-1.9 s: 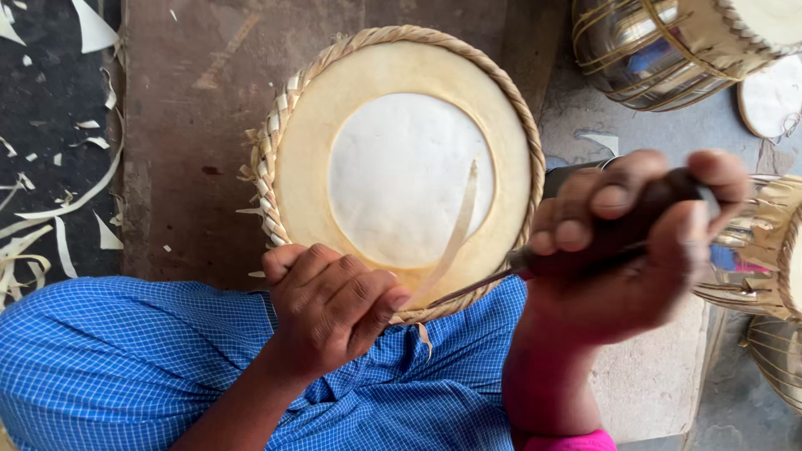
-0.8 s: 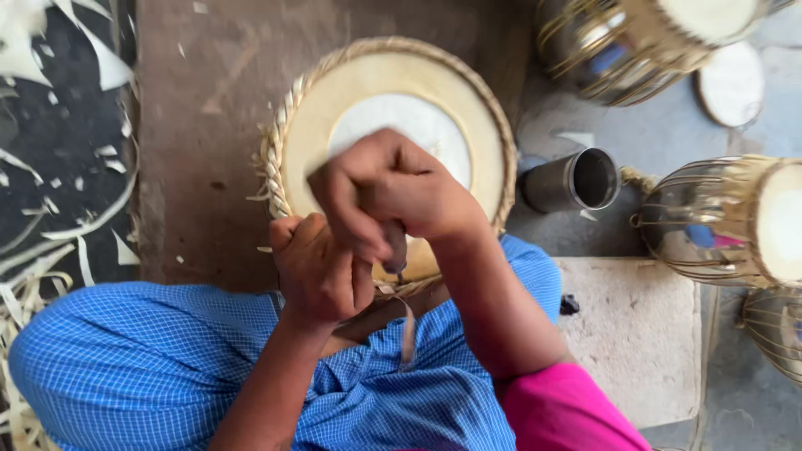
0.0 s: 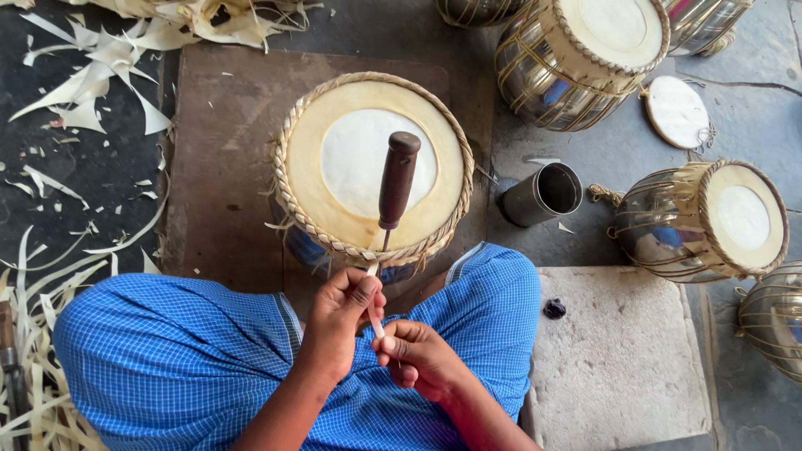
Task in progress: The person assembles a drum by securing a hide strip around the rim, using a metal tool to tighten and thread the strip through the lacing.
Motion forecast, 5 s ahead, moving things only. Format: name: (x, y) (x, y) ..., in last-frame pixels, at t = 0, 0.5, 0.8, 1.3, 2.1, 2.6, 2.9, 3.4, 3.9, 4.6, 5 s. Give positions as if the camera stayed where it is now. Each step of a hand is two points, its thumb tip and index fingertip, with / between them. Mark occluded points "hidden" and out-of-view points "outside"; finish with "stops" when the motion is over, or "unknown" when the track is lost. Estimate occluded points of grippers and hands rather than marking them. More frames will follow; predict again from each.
metal tabla drum with braided hide rim: (373, 173) (373, 173) (373, 173) (373, 173) (373, 173) (374, 166) (369, 157) (376, 184) (380, 168) (379, 167) (377, 158)
awl with dark wooden handle: (396, 188) (396, 188) (396, 188) (396, 188) (380, 176) (394, 183) (383, 161) (438, 64) (411, 221) (386, 371) (386, 371)
long cream hide strip: (375, 313) (376, 299) (372, 297) (369, 292) (369, 291) (376, 290) (380, 265) (404, 194) stops
short cream hide strip: hidden hidden hidden hidden hidden hidden hidden hidden hidden (436, 213) (422, 263)
left hand: (371, 282)/(377, 292) (383, 300)/(385, 285) (386, 305)/(388, 296) (363, 283)/(365, 281) (374, 285)/(373, 279) (377, 273)/(390, 250) (383, 262)/(399, 237) (373, 274)/(390, 259) (383, 265)/(404, 250) (384, 272)/(382, 244) (393, 270)/(385, 259)
right hand: (390, 335)/(382, 343) (391, 325)/(387, 313) (392, 304)/(391, 287) (426, 184)/(455, 149) (359, 140)/(365, 137) (379, 152)/(396, 121) (383, 118)/(373, 84) outside (381, 375)/(361, 361) (411, 252)/(422, 237) (403, 251)/(401, 246)

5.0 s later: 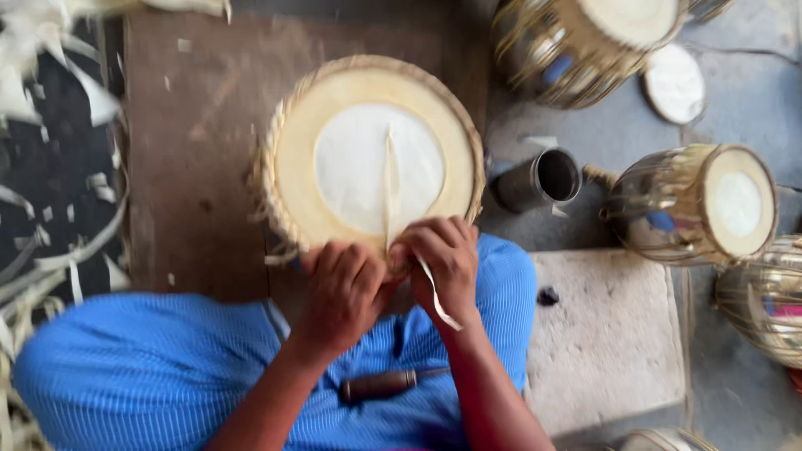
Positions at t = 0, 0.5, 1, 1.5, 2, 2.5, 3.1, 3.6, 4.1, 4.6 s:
awl with dark wooden handle: (386, 383) (385, 384) (531, 287) (491, 215) (484, 263) (508, 313) (438, 343) (421, 357) stops
long cream hide strip: (391, 188) (391, 188) (391, 188) (391, 188) (391, 188) (391, 188) (391, 188) (445, 227) (454, 316) (446, 308)
short cream hide strip: (435, 294) (424, 219) stops
left hand: (393, 280)/(385, 270) (396, 275)/(381, 240) (399, 286)/(385, 255) (400, 298)/(388, 279) (402, 299)/(389, 281) (402, 295)/(387, 288) (400, 281)/(388, 271) (421, 234)/(407, 229) (408, 267)/(411, 260) (437, 311)/(435, 302)
right hand: (402, 258)/(401, 254) (396, 372)/(390, 352) (524, 309)/(567, 248) (552, 224)/(585, 194) (528, 321)/(478, 269) (532, 356)/(494, 309) (432, 367)/(442, 313) (458, 320)/(439, 299) (439, 320)/(422, 309) (445, 319)/(426, 285)

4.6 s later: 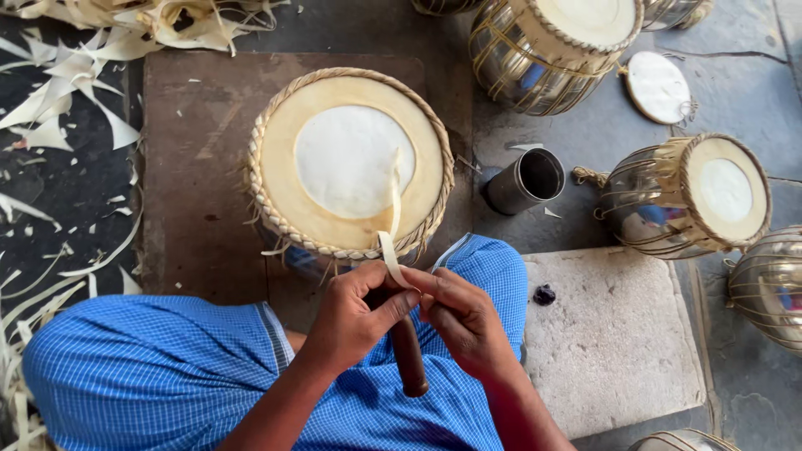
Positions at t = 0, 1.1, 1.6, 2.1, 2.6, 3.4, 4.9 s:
awl with dark wooden handle: (405, 345) (399, 335) (397, 336) (456, 340) (375, 333) hidden (535, 226)
long cream hide strip: (391, 259) (363, 220) (364, 222) (377, 235) (373, 227) (409, 313) (393, 312)
left hand: (413, 294)/(412, 287) (375, 240)/(360, 245) (373, 241)/(360, 245) (387, 266)/(376, 261) (368, 248)/(362, 243) (374, 266)/(368, 249) (372, 266)/(368, 251)
right hand: (425, 306)/(403, 271) (388, 334)/(386, 295) (389, 334)/(386, 298) (455, 369)/(445, 325) (378, 274)/(390, 273) (407, 289)/(395, 313) (635, 221)/(629, 176)

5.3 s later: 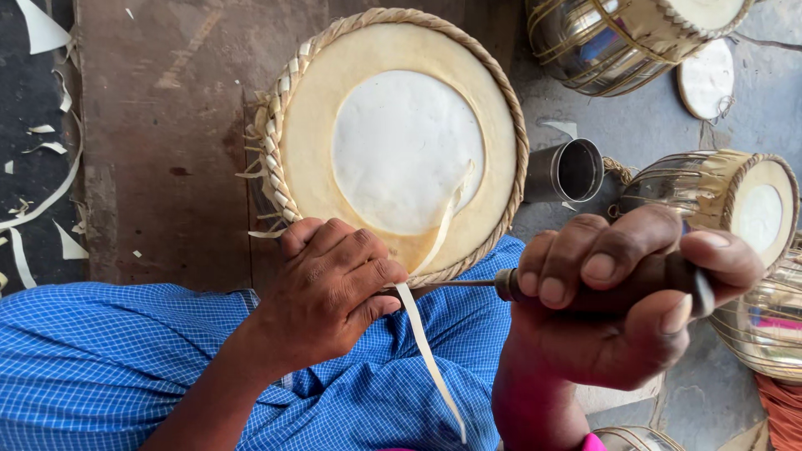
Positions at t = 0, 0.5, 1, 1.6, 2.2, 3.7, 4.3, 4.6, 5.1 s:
awl with dark wooden handle: (583, 283) (556, 323) (542, 337) (527, 360) (442, 357) (408, 349) stops
short cream hide strip: (447, 218) (447, 218) (447, 218) (447, 218) (447, 218) hidden (470, 271) (444, 257) (431, 241)
left hand: (399, 308)/(403, 278) (386, 286)/(396, 256) (396, 301)/(405, 273) (399, 285)/(408, 271) (402, 266)/(409, 257) (452, 218)/(438, 210) (443, 270)/(429, 262) (442, 267)/(431, 278) (423, 236)/(399, 241)
right hand: (683, 319)/(677, 266) (580, 363)/(590, 320) (561, 373)/(505, 309) (518, 382)/(498, 335) (419, 351)/(437, 307) (465, 292)/(438, 273) (466, 284)/(446, 263) (444, 283)/(433, 248) (416, 326)/(412, 281)

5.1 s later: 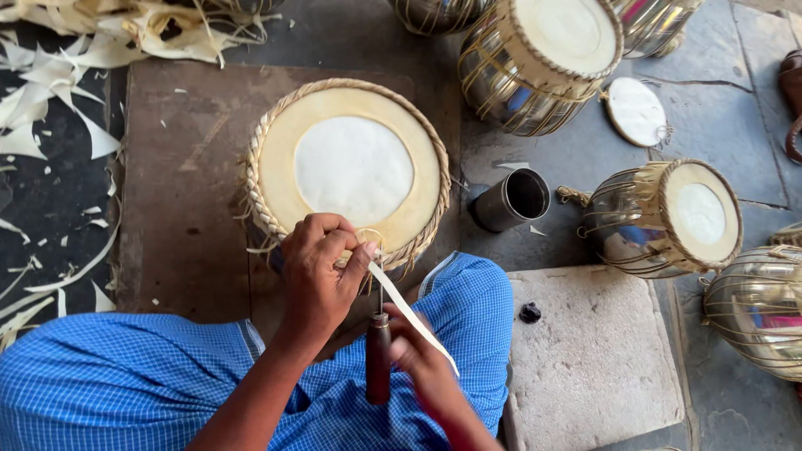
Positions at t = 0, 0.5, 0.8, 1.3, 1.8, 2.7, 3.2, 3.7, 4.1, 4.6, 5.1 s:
metal tabla drum with braided hide rim: (347, 178) (347, 177) (347, 178) (347, 178) (344, 178) (343, 179) (340, 171) (319, 190) (313, 189) stops
awl with dark wooden handle: (378, 353) (382, 340) (382, 340) (379, 352) outside (390, 446) outside (434, 276) (363, 226) (349, 226) (331, 217)
long cream hide strip: (414, 318) (414, 318) (414, 318) (414, 318) (414, 318) (414, 318) (414, 318) (283, 90) (284, 70) (332, 49) (332, 49)
short cream hide strip: (367, 234) (366, 232) (365, 231) (388, 240) (388, 304) (388, 304) (388, 304) (300, 80) (262, 78) (228, 157) (228, 157)
left hand: (373, 244)/(356, 251) (370, 245)/(356, 251) (374, 244)/(360, 250) (389, 263)/(379, 257) (352, 284)/(358, 263) (351, 283)/(353, 269) (352, 268)/(348, 252) (327, 126)/(297, 144) (326, 138)/(304, 153) (358, 166)/(317, 150) (350, 164)/(328, 151)
right hand: (389, 336)/(386, 301) (379, 349)/(362, 317) (382, 348)/(362, 317) (381, 346)/(353, 328) outside/(379, 444) (418, 294)/(400, 308) (411, 430)/(412, 420) (446, 311)/(450, 263) (387, 261)/(394, 210) (383, 256)/(398, 212) (368, 253)/(373, 200)

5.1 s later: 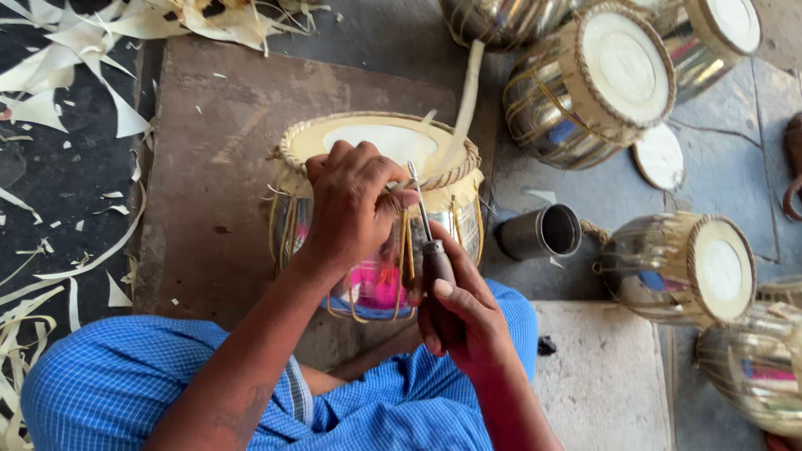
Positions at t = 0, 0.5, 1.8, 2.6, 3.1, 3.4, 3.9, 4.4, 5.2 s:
metal tabla drum with braided hide rim: (378, 210) (384, 217) (355, 217) (342, 214) (342, 213) (340, 213) (344, 215) (362, 215) (366, 221)
awl with dark wooden handle: (437, 273) (421, 355) (421, 355) (421, 355) (421, 355) (421, 355) (421, 355) (418, 360) hidden
long cream hide strip: (466, 106) (450, 311) (369, 224) (346, 217) (344, 219) (349, 227) (362, 232) (396, 218) (410, 322)
left hand: (425, 198)/(401, 180) (425, 292)/(424, 279) (394, 250)/(379, 244) (375, 234)/(358, 244) (373, 235)/(358, 243) (381, 240)/(362, 248) (393, 249)/(377, 243) (411, 253)/(401, 229) (382, 298)/(384, 300)
right hand: (427, 288)/(431, 231) (453, 329)/(441, 317) (417, 248)/(421, 208) (400, 262)/(394, 244) (398, 261)/(397, 240) (395, 266)/(394, 243) (394, 249)/(401, 248) (386, 336)/(400, 281) (358, 444)/(343, 436)

